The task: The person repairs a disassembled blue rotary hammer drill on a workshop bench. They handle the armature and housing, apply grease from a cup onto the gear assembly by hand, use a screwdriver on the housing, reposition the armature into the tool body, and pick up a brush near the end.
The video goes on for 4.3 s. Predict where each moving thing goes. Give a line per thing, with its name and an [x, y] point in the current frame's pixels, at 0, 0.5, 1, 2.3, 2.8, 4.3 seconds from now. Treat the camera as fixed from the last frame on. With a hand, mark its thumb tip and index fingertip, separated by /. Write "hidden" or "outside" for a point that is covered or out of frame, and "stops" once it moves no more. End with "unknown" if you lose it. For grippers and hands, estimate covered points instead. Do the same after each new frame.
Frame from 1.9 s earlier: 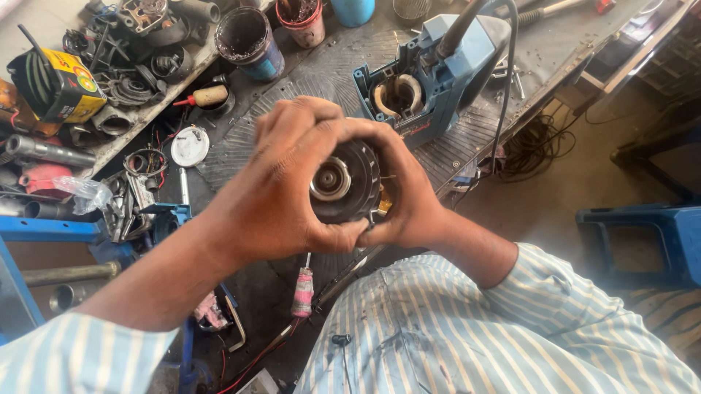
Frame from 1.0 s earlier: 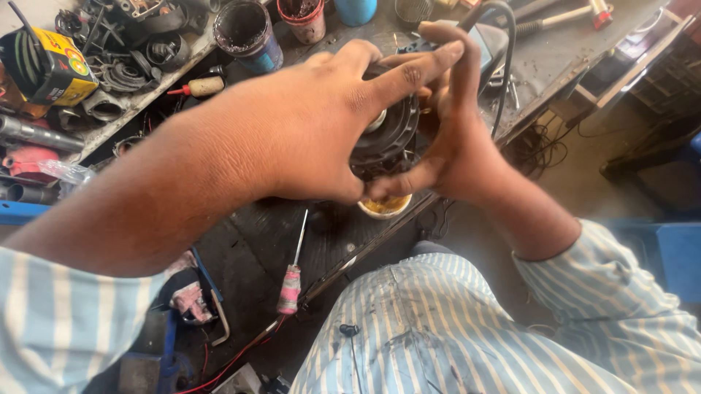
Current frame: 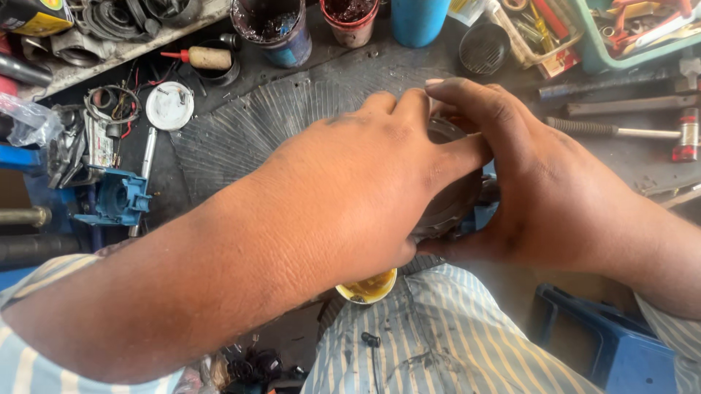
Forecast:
armature with black fan and bearing: [444, 186] [443, 184] [434, 186] [415, 162] [429, 158] [430, 160]
left hand: [407, 244]/[488, 136] [403, 225]/[459, 148] [392, 218]/[436, 153] [389, 233]/[374, 110] [410, 221]/[380, 103] [397, 220]/[384, 97]
right hand: [433, 251]/[444, 84] [432, 230]/[427, 86] [427, 228]/[406, 80] [443, 222]/[419, 88] [464, 215]/[449, 100] [478, 216]/[446, 101]

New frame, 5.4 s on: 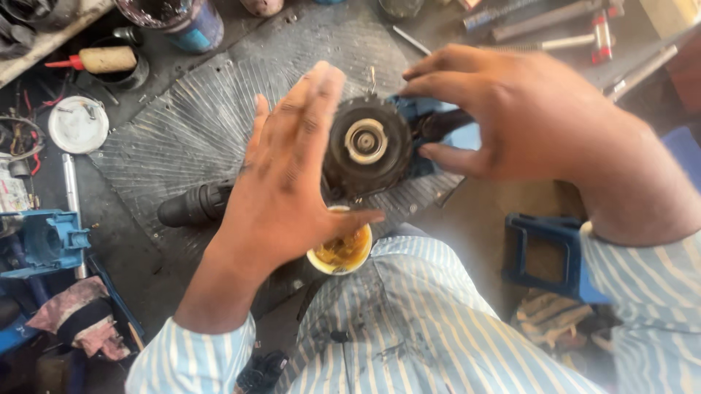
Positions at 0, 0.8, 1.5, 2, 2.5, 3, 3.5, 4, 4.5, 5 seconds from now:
armature with black fan and bearing: [367, 144] [396, 144] [356, 127] [356, 127] [356, 127] [387, 131] [377, 129] [384, 129] [383, 127] [359, 136]
blue rotary hammer drill body: [422, 131] [415, 118] [383, 106] [382, 124] [377, 105] [422, 103] [428, 106] [428, 89] [417, 81] [414, 117]
left hand: [380, 218]/[331, 73] [374, 166]/[372, 110] [290, 115]/[290, 117] [320, 141]/[326, 138] [319, 173]/[291, 151] [388, 184]/[369, 60] [392, 179]/[368, 62] [407, 178]/[377, 57] [416, 183]/[382, 61] [363, 216]/[301, 106]
right hand: [432, 151]/[412, 90] [437, 145]/[425, 122] [418, 77]/[396, 84] [371, 115]/[379, 129] [399, 25]/outside [473, 57]/[434, 36] [465, 91]/[443, 83] [457, 126]/[441, 61] [457, 130]/[433, 76] [486, 141]/[478, 18]

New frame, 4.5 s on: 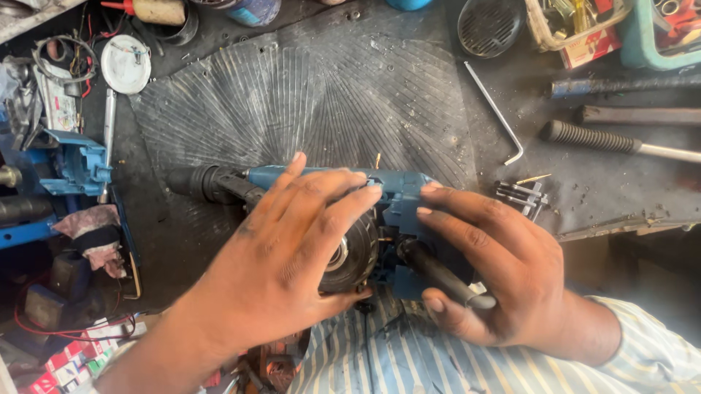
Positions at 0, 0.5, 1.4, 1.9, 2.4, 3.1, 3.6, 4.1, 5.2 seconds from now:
armature with black fan and bearing: [348, 250] [342, 224] [373, 220] [376, 222] [368, 230] [374, 228] [375, 230] [374, 229] [369, 224]
blue rotary hammer drill body: [403, 219] [402, 234] [302, 243] stops
left hand: [373, 305]/[368, 187] [322, 297]/[288, 178] [345, 282]/[300, 176] [346, 289]/[304, 177] [336, 289]/[304, 180] [344, 295]/[298, 173] [337, 286]/[315, 182] [326, 291]/[313, 177] [345, 265]/[316, 189]
right hand: [427, 287]/[432, 210] [408, 373]/[460, 234] [407, 281]/[384, 165] [413, 280]/[388, 162] [404, 285]/[371, 172] [418, 283]/[386, 164] [412, 287]/[382, 169] [404, 289]/[371, 181] [404, 282]/[376, 167]

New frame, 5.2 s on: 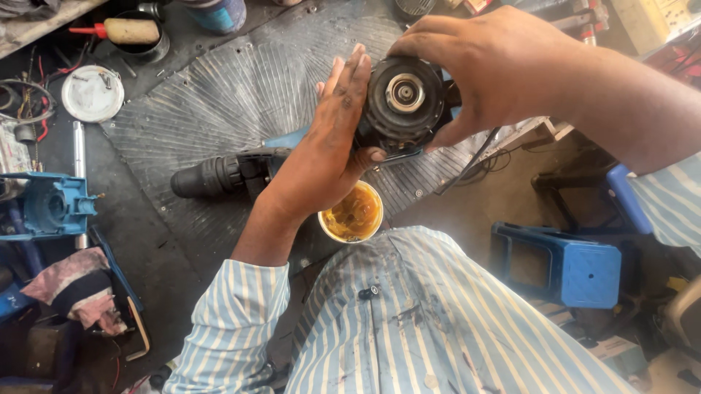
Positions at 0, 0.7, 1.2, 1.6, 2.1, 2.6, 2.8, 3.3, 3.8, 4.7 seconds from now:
armature with black fan and bearing: [403, 98] [401, 109] [399, 106] [415, 103] [402, 122] [401, 120] [400, 119] [398, 122] [405, 126] [396, 101]
blue rotary hammer drill body: [361, 137] [361, 137] [361, 137] [361, 137] [440, 119] [439, 111] [443, 103] [435, 116] [430, 110] [350, 128]
left hand: [388, 155]/[365, 61] [385, 174]/[374, 67] [383, 174]/[372, 57] [434, 166]/[425, 27] [388, 169]/[410, 74] [400, 176]/[413, 56] [412, 170]/[404, 51] [421, 169]/[406, 57] [420, 167]/[406, 60] [355, 158]/[326, 102]
right hand: [441, 143]/[400, 40] [437, 154]/[398, 55] [439, 158]/[394, 36] [471, 66]/[464, 19] [477, 71]/[448, 68] [476, 67]/[451, 58] [483, 84]/[450, 43] [478, 101]/[444, 55] [482, 103]/[444, 63] [480, 69]/[461, 23]

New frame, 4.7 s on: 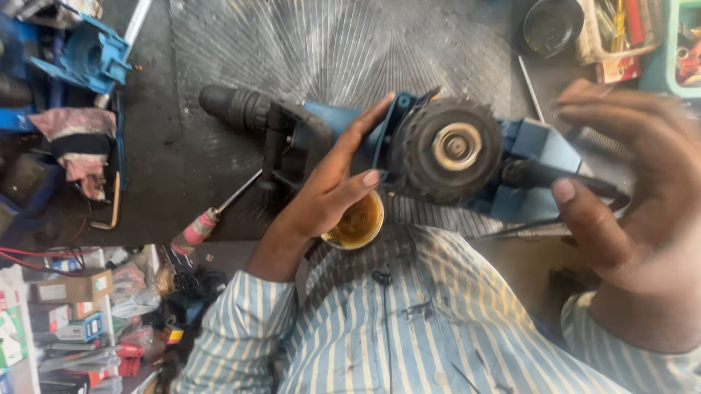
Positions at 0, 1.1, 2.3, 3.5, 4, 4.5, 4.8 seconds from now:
armature with black fan and bearing: [449, 149] [449, 149] [442, 158] hidden hidden [442, 163] [442, 163]
blue rotary hammer drill body: [394, 142] [407, 146] [406, 140] [407, 147] [411, 165] [436, 165] [477, 171]
left hand: [377, 181]/[384, 105] [412, 224]/[426, 94] [372, 188]/[428, 97] [409, 226]/[429, 97] [416, 220]/[433, 108] [404, 226]/[426, 92] [403, 224]/[406, 86]
right hand: [555, 180]/[568, 111] [463, 232]/[504, 61] [447, 208]/[449, 111] unknown

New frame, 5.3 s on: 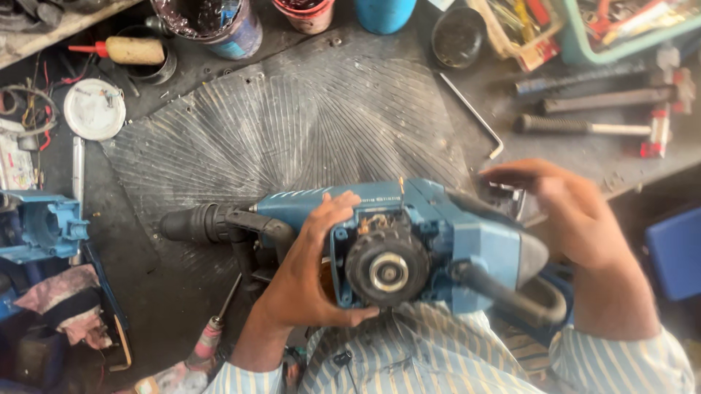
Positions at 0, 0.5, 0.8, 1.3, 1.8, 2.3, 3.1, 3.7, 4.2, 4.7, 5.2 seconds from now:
armature with black fan and bearing: [387, 268] [387, 268] [394, 234] [390, 236] [395, 229] [393, 257] [397, 257] [415, 230] [413, 232] [418, 225] [403, 250]
blue rotary hammer drill body: [422, 235] [419, 218] [429, 194] [442, 226] [454, 230] [427, 240] [425, 256] [433, 247] [428, 251] [434, 253] [429, 258]
left hand: [373, 317]/[348, 212] [382, 308]/[318, 215] [385, 276]/[386, 217] [383, 291]/[363, 211] [374, 260]/[383, 202] [353, 240]/[424, 236] [356, 248]/[429, 232] [424, 248]/[384, 187] [402, 251]/[399, 190] [424, 247]/[398, 184] [365, 239]/[417, 221]
right hand: [544, 181]/[495, 174] [395, 190]/[394, 192] [387, 185]/[389, 188] [482, 165]/[482, 145] [538, 286]/[544, 215] [474, 259]/[553, 206] [479, 265]/[566, 214] [481, 259]/[564, 210] [478, 261]/[565, 208] [478, 259]/[567, 212] [477, 265]/[569, 209]

